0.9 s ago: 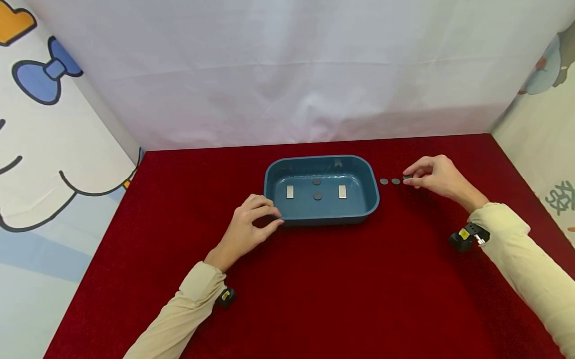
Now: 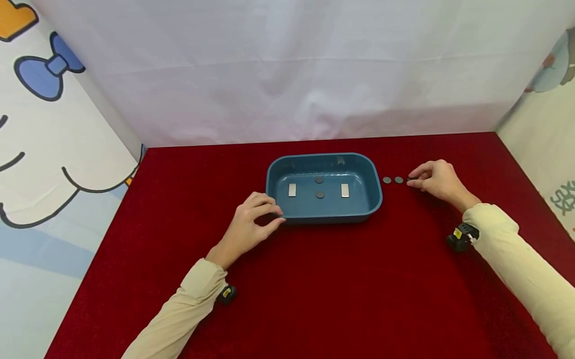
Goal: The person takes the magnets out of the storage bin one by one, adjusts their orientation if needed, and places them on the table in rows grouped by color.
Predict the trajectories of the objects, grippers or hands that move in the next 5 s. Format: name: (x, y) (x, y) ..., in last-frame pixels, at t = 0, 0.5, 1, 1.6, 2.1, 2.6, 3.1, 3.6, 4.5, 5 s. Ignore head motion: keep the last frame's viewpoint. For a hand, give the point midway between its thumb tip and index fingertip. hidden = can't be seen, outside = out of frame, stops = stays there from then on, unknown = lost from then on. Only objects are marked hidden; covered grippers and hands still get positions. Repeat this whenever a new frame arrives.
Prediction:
right hand: (399, 181) (399, 180) (394, 174) (384, 173) (375, 172) (362, 173) (345, 175) (333, 178) (321, 183) (314, 190)

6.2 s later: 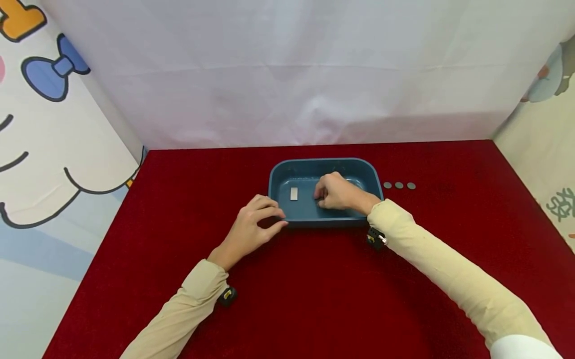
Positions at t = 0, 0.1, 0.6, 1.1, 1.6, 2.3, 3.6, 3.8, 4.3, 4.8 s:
dark round magnet: (320, 199) (321, 199) (329, 196) (341, 192) (352, 188) (368, 183) (397, 181) (402, 180) (413, 180) (418, 181)
right hand: (312, 199) (312, 199) (321, 196) (331, 193) (342, 189) (358, 184) (387, 180) (392, 181) (400, 181) (406, 181)

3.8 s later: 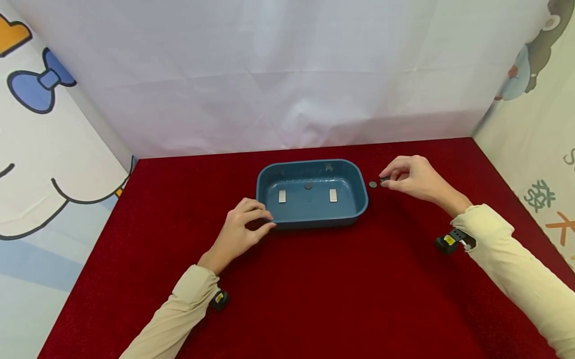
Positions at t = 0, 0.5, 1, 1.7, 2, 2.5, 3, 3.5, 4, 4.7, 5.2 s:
dark round magnet: (385, 178) (395, 178) (400, 179) (407, 183) stops
right hand: (376, 180) (384, 180) (390, 180) (393, 184) (392, 181) (380, 172) (359, 170) (345, 172) (333, 174) (316, 175) (309, 177)

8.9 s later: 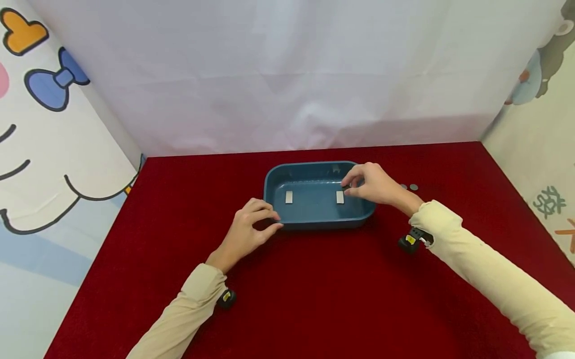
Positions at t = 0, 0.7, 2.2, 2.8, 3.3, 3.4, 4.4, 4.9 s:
dark round magnet: (347, 187) (365, 188) (403, 180) (415, 178) (423, 178) (423, 177) (425, 185) (425, 186)
right hand: (338, 189) (353, 189) (390, 182) (402, 182) (410, 180) (411, 180) (411, 186) (412, 180)

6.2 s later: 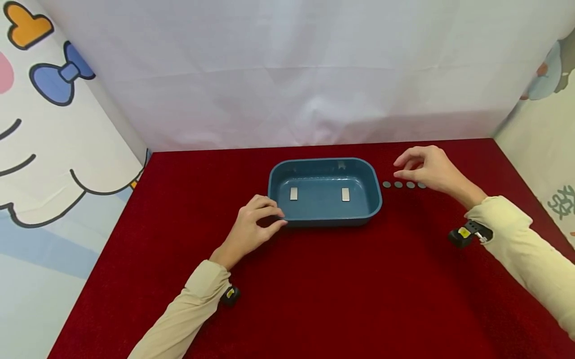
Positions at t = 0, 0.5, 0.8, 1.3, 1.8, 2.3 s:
right hand: (385, 172) (374, 172) (368, 174) (358, 176) (349, 179) (343, 183)

